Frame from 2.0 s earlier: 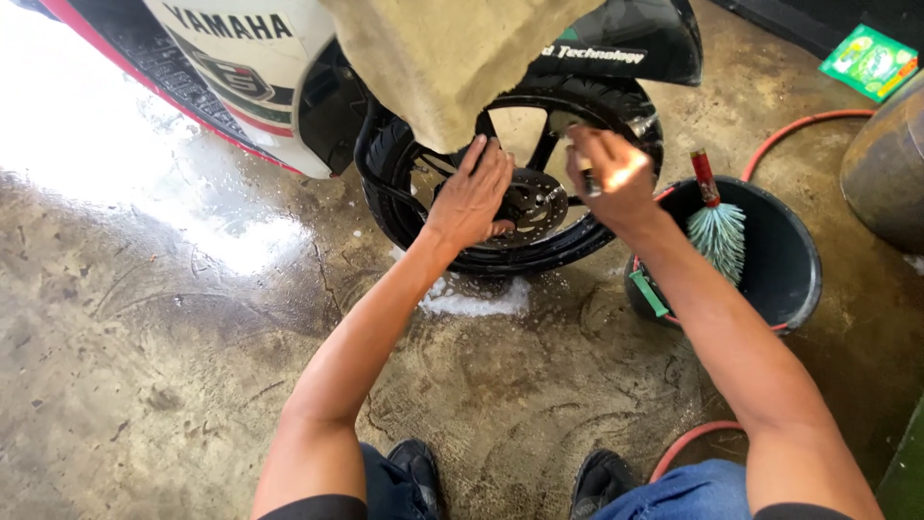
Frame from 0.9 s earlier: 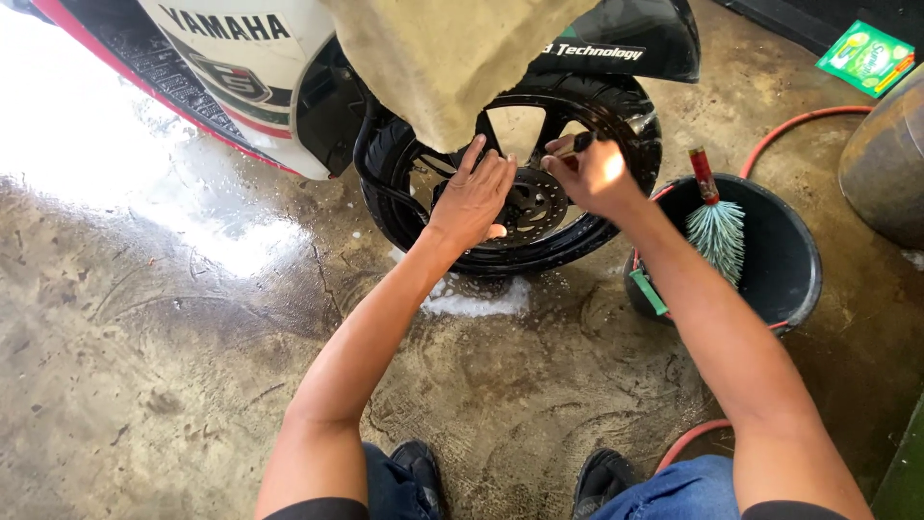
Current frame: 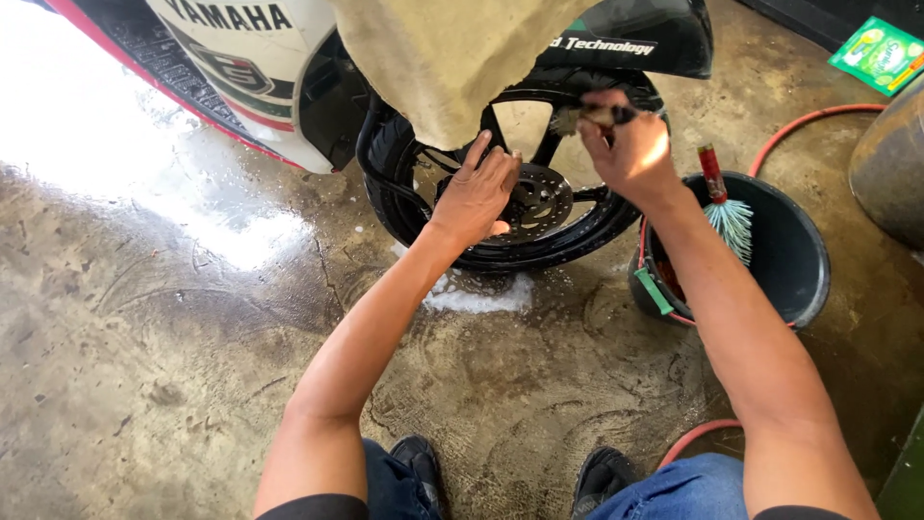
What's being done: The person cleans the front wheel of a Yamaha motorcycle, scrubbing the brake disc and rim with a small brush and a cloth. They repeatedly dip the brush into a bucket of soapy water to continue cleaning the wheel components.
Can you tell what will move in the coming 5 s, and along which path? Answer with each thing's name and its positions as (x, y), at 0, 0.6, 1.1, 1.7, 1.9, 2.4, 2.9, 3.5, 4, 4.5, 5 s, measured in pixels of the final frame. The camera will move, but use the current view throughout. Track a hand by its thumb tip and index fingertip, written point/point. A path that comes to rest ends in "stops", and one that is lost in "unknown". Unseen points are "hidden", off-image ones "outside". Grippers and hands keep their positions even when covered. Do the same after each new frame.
small wooden-handled paintbrush: (595, 117) (572, 153) (593, 146) (581, 139) (576, 153) (570, 150) (593, 123) (569, 157) (584, 135) (558, 162) (574, 136)
right hand: (572, 129)/(574, 126) (564, 155)/(565, 147) (572, 157)/(570, 142) (567, 143)/(563, 127) (559, 156)/(561, 149) (567, 150)/(563, 141) (571, 129)/(576, 131) (564, 156)/(565, 155) (567, 139)/(572, 144) (550, 158)/(560, 157) (554, 145)/(566, 146)

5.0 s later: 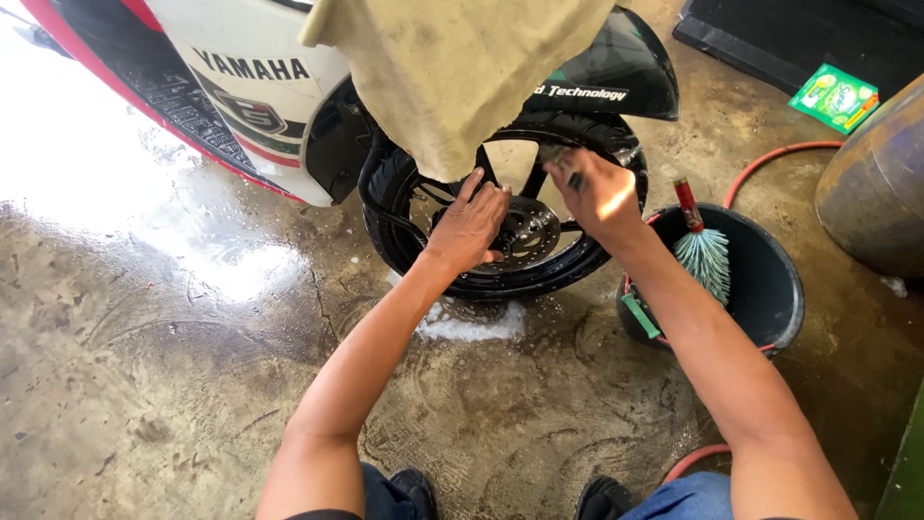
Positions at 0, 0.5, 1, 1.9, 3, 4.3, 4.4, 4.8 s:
small wooden-handled paintbrush: (564, 168) (541, 193) (580, 160) (562, 175) (561, 164) (573, 170) (579, 165) (578, 161)
right hand: (546, 176)/(557, 177) (539, 187)/(549, 190) (563, 169)/(565, 157) (552, 176)/(554, 170) (543, 170)/(563, 176) (562, 167)/(566, 164) stops

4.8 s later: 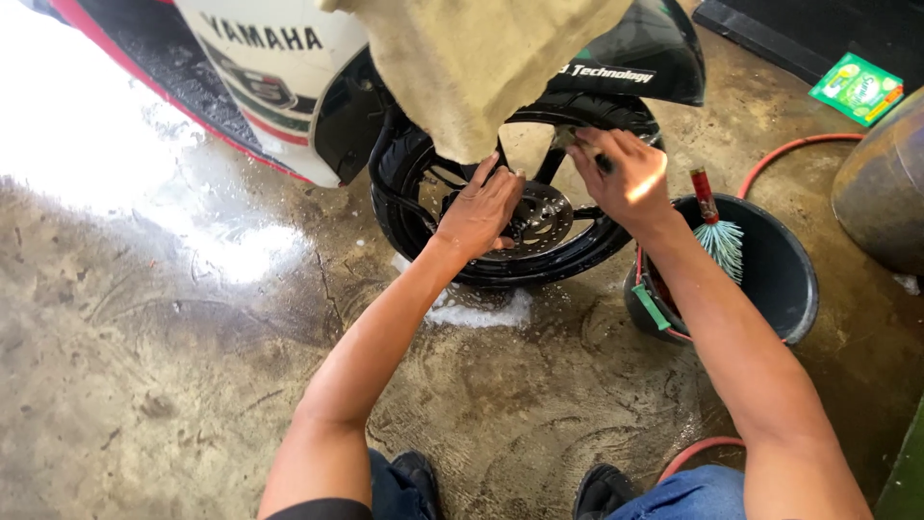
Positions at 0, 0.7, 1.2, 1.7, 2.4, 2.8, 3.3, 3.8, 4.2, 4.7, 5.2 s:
small wooden-handled paintbrush: (586, 150) (606, 160) (614, 190) (610, 207) (611, 229) (604, 235) (608, 237) (597, 229) (591, 238) (607, 234) (597, 236)
left hand: (511, 244)/(516, 176) (507, 242)/(515, 175) (504, 246)/(513, 179) (507, 251)/(519, 186) (524, 248)/(559, 211) (531, 229)/(567, 203) (496, 235)/(538, 208) (497, 237)/(517, 208) (496, 240)/(514, 219) (482, 228)/(504, 209) (482, 243)/(501, 187)
right hand: (572, 150)/(579, 151) (592, 188)/(587, 181) (604, 214)/(601, 191) (617, 228)/(606, 194) (611, 234)/(614, 219) (584, 229)/(590, 219) (599, 228)/(603, 220) (584, 220)/(594, 211) (580, 227)/(584, 219) (591, 227)/(603, 217) (584, 227)/(588, 219)

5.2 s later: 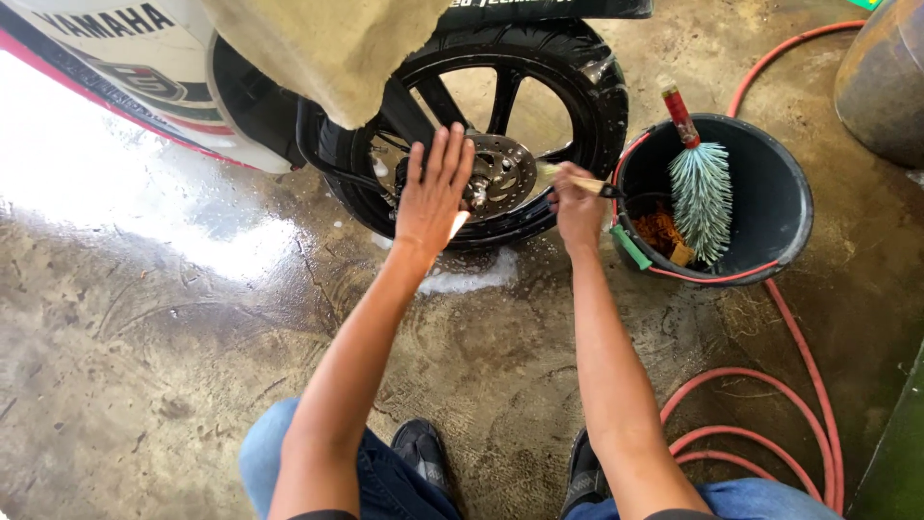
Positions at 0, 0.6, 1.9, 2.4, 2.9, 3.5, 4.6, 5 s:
small wooden-handled paintbrush: (580, 181) (583, 174) (567, 137) (574, 111) (525, 103) (522, 98) (532, 99) (537, 107)
left hand: (461, 207)/(468, 143) (465, 211)/(472, 147) (469, 213)/(469, 153) (462, 209)/(464, 143) (467, 206)/(466, 138) (469, 202)/(470, 134) (466, 203)/(472, 124) (474, 198)/(482, 123)
right hand: (565, 173)/(568, 164) (570, 168)/(576, 158) (544, 145)/(537, 146) (545, 107)/(545, 109) (511, 106)/(510, 99) (517, 103)/(508, 101) (521, 102)/(528, 111) (520, 111)/(522, 108)

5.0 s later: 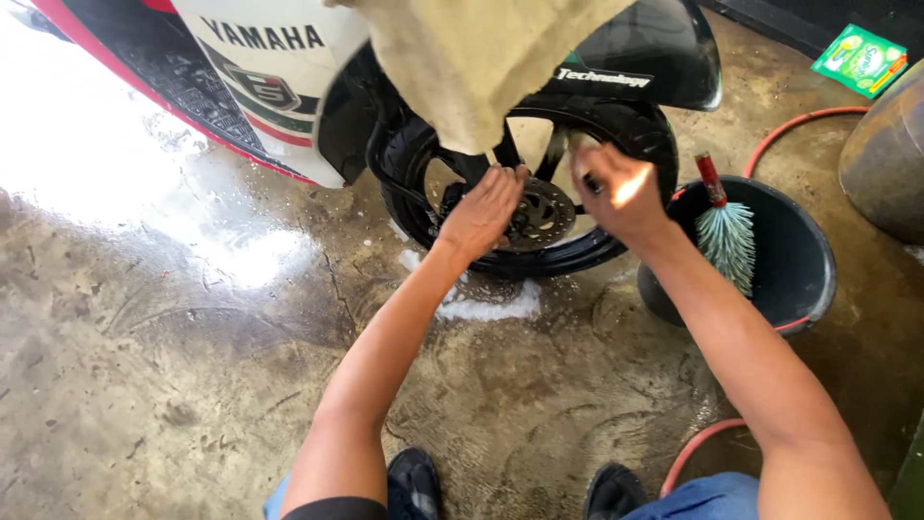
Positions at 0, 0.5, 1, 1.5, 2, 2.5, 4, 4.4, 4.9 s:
small wooden-handled paintbrush: (585, 165) (578, 170) (561, 155) (566, 163) (571, 160) (570, 169) (564, 173) (611, 184) (600, 237)
right hand: (568, 166)/(570, 164) (570, 173)/(567, 169) (559, 185)/(552, 166) (560, 168)/(559, 162) (554, 176)/(555, 175) (554, 178)/(563, 183) (557, 167)/(555, 160) (599, 177)/(599, 181) (586, 231)/(588, 223)

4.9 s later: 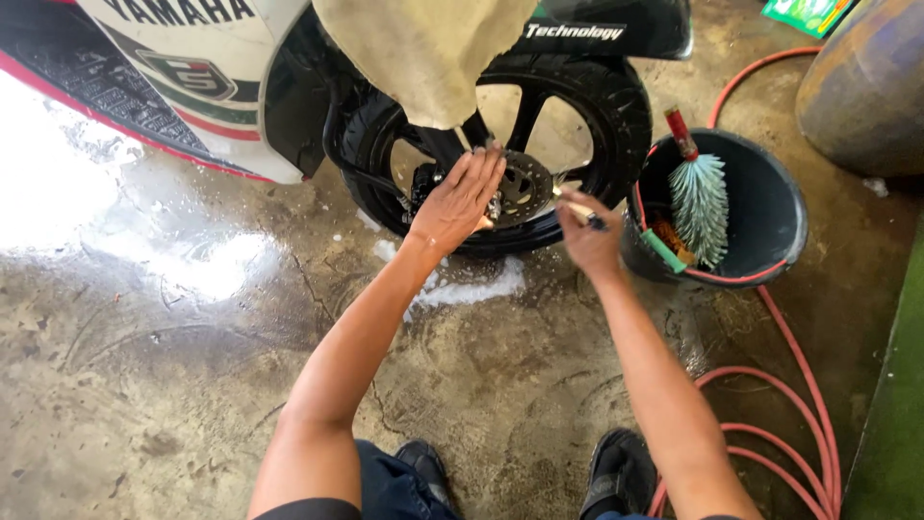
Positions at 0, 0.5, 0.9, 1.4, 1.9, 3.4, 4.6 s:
small wooden-handled paintbrush: (577, 208) (602, 178) (584, 198) (573, 215) (570, 212) (586, 190) (527, 184)
left hand: (481, 204)/(500, 158) (488, 214)/(501, 153) (488, 217)/(501, 159) (507, 210)/(527, 179) (508, 212)/(524, 182) (486, 224)/(494, 187) (478, 213)/(455, 171)
right hand: (562, 203)/(565, 194) (588, 173)/(594, 162) (570, 192)/(575, 183) (564, 207)/(567, 193) (565, 201)/(566, 192) (572, 184)/(574, 172) (511, 183)/(511, 171)

